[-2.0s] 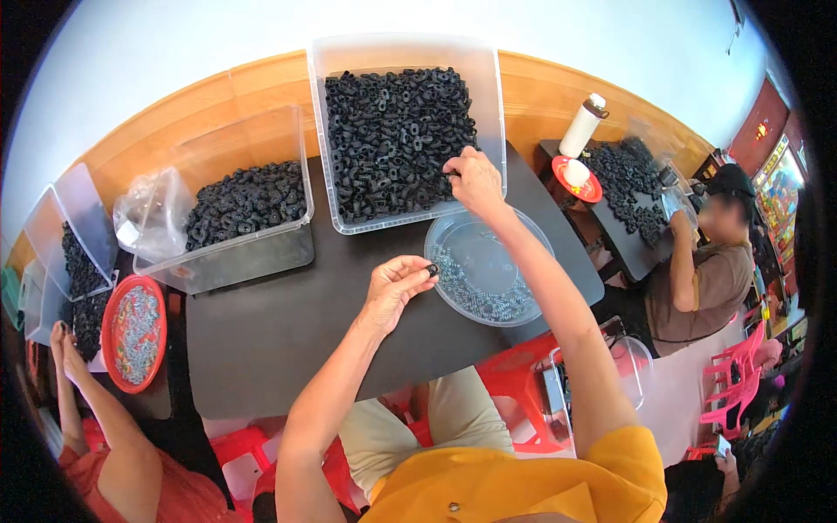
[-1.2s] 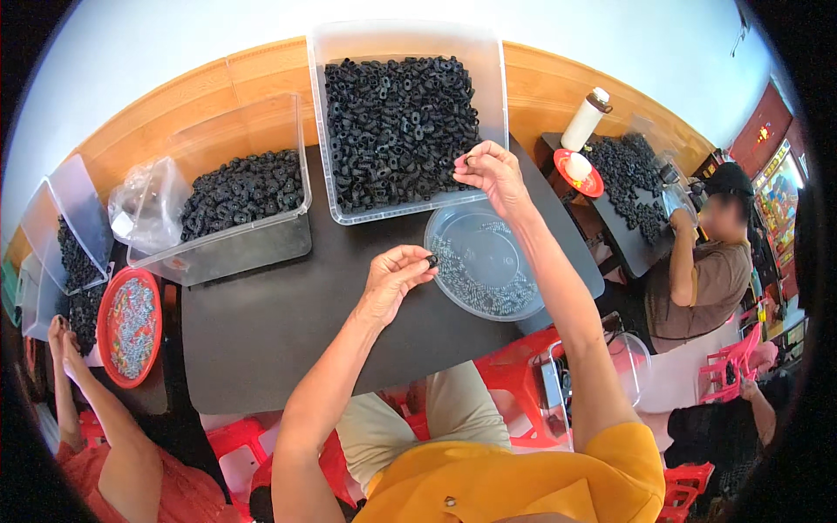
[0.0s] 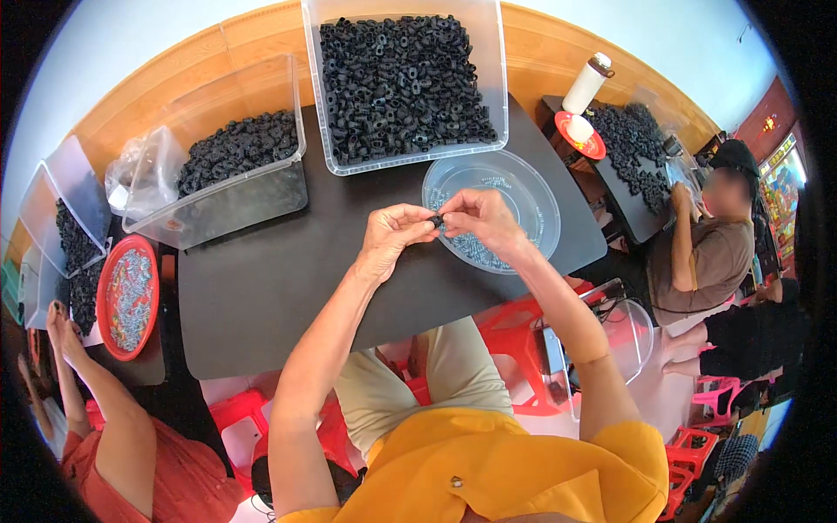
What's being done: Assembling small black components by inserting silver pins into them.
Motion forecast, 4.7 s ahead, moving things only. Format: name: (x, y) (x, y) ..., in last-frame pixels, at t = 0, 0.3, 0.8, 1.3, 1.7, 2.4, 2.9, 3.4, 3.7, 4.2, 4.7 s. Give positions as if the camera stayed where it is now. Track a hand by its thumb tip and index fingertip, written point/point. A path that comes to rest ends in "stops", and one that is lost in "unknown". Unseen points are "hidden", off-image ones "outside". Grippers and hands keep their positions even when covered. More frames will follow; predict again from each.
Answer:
small black plastic ring piece: (435, 221) (431, 222) (413, 210) hidden hidden hidden hidden hidden (405, 205) (189, 123) hidden
small black plastic mating piece: (441, 218) (434, 219) (417, 209) hidden hidden hidden hidden hidden hidden (191, 116) hidden
left hand: (430, 222)/(432, 214) (428, 224)/(429, 216) (410, 213)/(410, 209) (404, 212)/(402, 213) (402, 211)/(401, 214) (404, 208)/(404, 205) (414, 208)/(416, 209) (414, 210)/(419, 218) (406, 204)/(413, 209) (202, 124)/(190, 113) (410, 138)/(417, 130)
right hand: (446, 217)/(444, 215) (443, 217)/(442, 217) (423, 217)/(420, 205) (412, 222)/(407, 207) (407, 224)/(402, 212) (406, 218)/(410, 195) (407, 223)/(425, 207) (404, 228)/(425, 212) (403, 233)/(425, 208) (394, 304)/(409, 303) (396, 310)/(405, 309)

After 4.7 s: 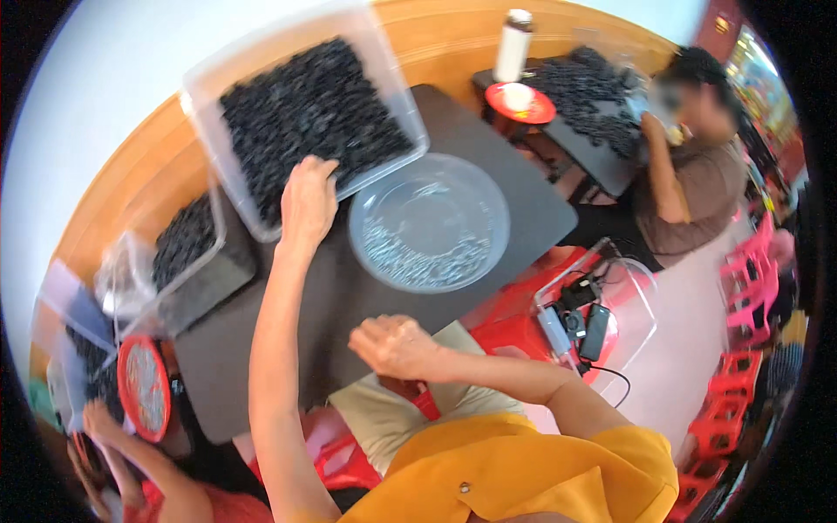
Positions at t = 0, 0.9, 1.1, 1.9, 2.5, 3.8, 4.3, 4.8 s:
small black plastic ring piece: hidden (348, 220) (341, 264) (350, 260) (350, 258) (344, 256) (354, 252) (360, 256)
tiny silver pin: hidden hidden hidden hidden hidden (430, 205) (360, 249) (357, 255)
left hand: (331, 178)/(337, 167) (342, 216)/(345, 207) (340, 256)/(341, 249) (349, 257)/(351, 250) (345, 253)/(347, 247) (337, 252)/(342, 244) (345, 254)/(348, 246) (355, 258)/(355, 250)
right hand: (365, 344)/(372, 342) (369, 338)/(376, 337) (382, 396)/(387, 387) (436, 511)/(428, 507) (435, 205)/(428, 198) (444, 211)/(438, 204) (371, 247)/(366, 239) (368, 249)/(361, 246)

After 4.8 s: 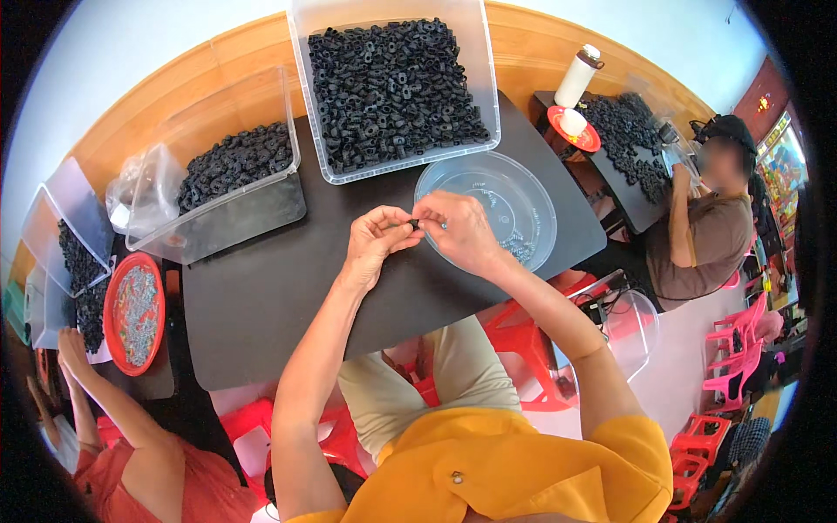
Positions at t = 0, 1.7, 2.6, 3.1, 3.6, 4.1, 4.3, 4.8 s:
right hand: (429, 218)/(424, 213) (463, 94)/(453, 89) (450, 113)/(447, 109) (439, 112)/(436, 106) (461, 105)/(456, 93) (395, 134)/(392, 112) (415, 121)/(409, 107) (458, 97)/(448, 86)

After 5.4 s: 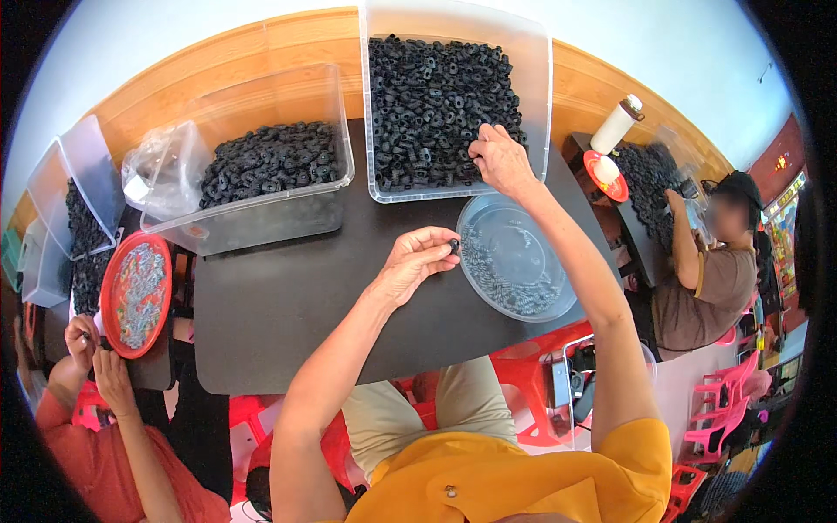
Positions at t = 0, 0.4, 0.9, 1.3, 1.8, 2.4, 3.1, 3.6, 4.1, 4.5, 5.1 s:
small black plastic mating piece: hidden (483, 144) (460, 244) (463, 246) (465, 255) (451, 245) hidden hidden hidden hidden hidden
left hand: (448, 244)/(456, 237) (448, 241)/(456, 233) (450, 246)/(455, 235) (452, 250)/(455, 237) (456, 261)/(456, 253) (440, 248)/(440, 244) (437, 246)/(435, 244) (430, 247)/(430, 248) (435, 242)/(437, 241) (437, 241)/(440, 241) (432, 245)/(440, 250)
right hand: (480, 159)/(476, 154) (488, 150)/(489, 145) (469, 245)/(465, 239) (468, 247)/(464, 242) (472, 255)/(469, 253) (451, 259)/(452, 242) (440, 261)/(435, 245) (439, 261)/(435, 245) (430, 259)/(449, 245) (432, 258)/(454, 243) (448, 253)/(458, 245)

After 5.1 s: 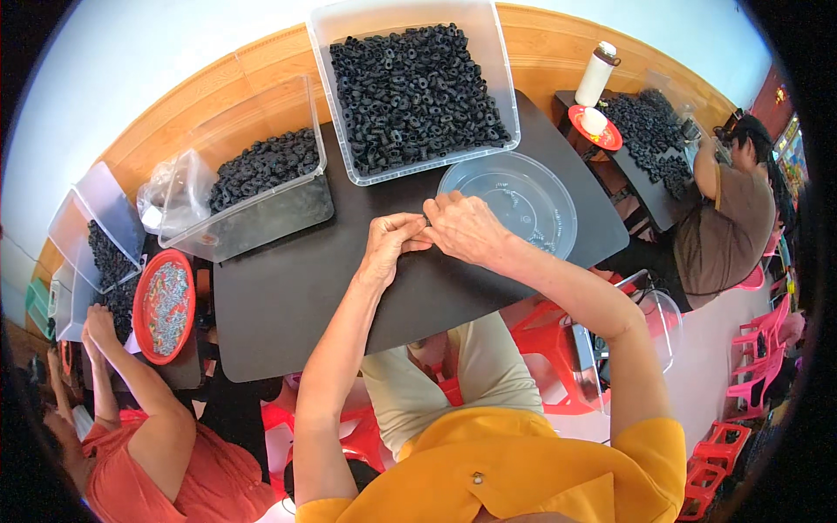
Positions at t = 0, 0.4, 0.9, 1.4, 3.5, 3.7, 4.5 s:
small black plastic ring piece: (425, 220) (423, 214) (250, 125) hidden hidden hidden hidden
small black plastic ring piece: hidden hidden (494, 140) (485, 192) (431, 209) (432, 210) hidden
left hand: (419, 218)/(429, 221) (416, 215)/(423, 217) (250, 132)/(245, 126) (447, 211)/(451, 194) (424, 209)/(426, 202) (424, 209)/(427, 203) unknown
right hand: (435, 223)/(444, 214) (435, 217)/(448, 202) (498, 148)/(499, 138) (495, 193)/(488, 186) (514, 215)/(510, 209) (511, 207)/(510, 204) (537, 207)/(531, 200)

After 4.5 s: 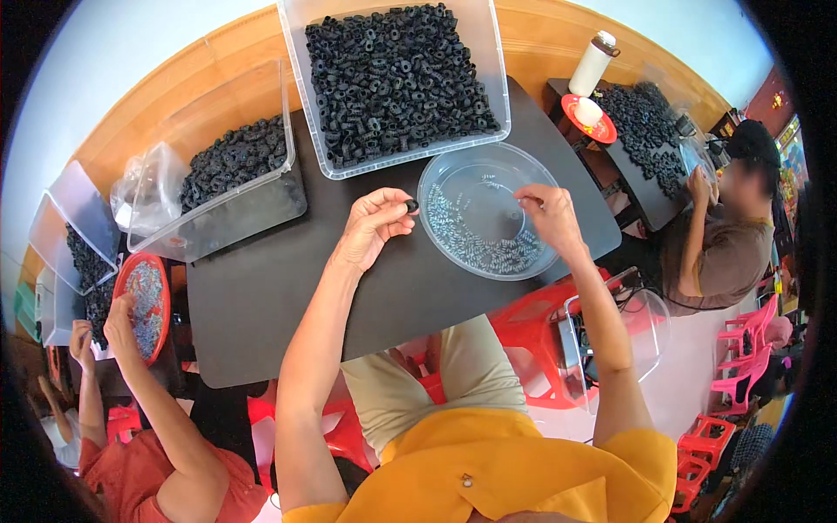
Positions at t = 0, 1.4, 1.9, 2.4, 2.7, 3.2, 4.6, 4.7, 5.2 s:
tiny silver pin: hidden hidden hidden (499, 181) (504, 171) (424, 203) hidden hidden hidden
right hand: (527, 201)/(520, 194) (520, 212)/(516, 202) (514, 220)/(509, 217) (512, 182)/(513, 177) (512, 173)/(511, 166) (435, 205)/(435, 199) (443, 126)/(439, 116) stops

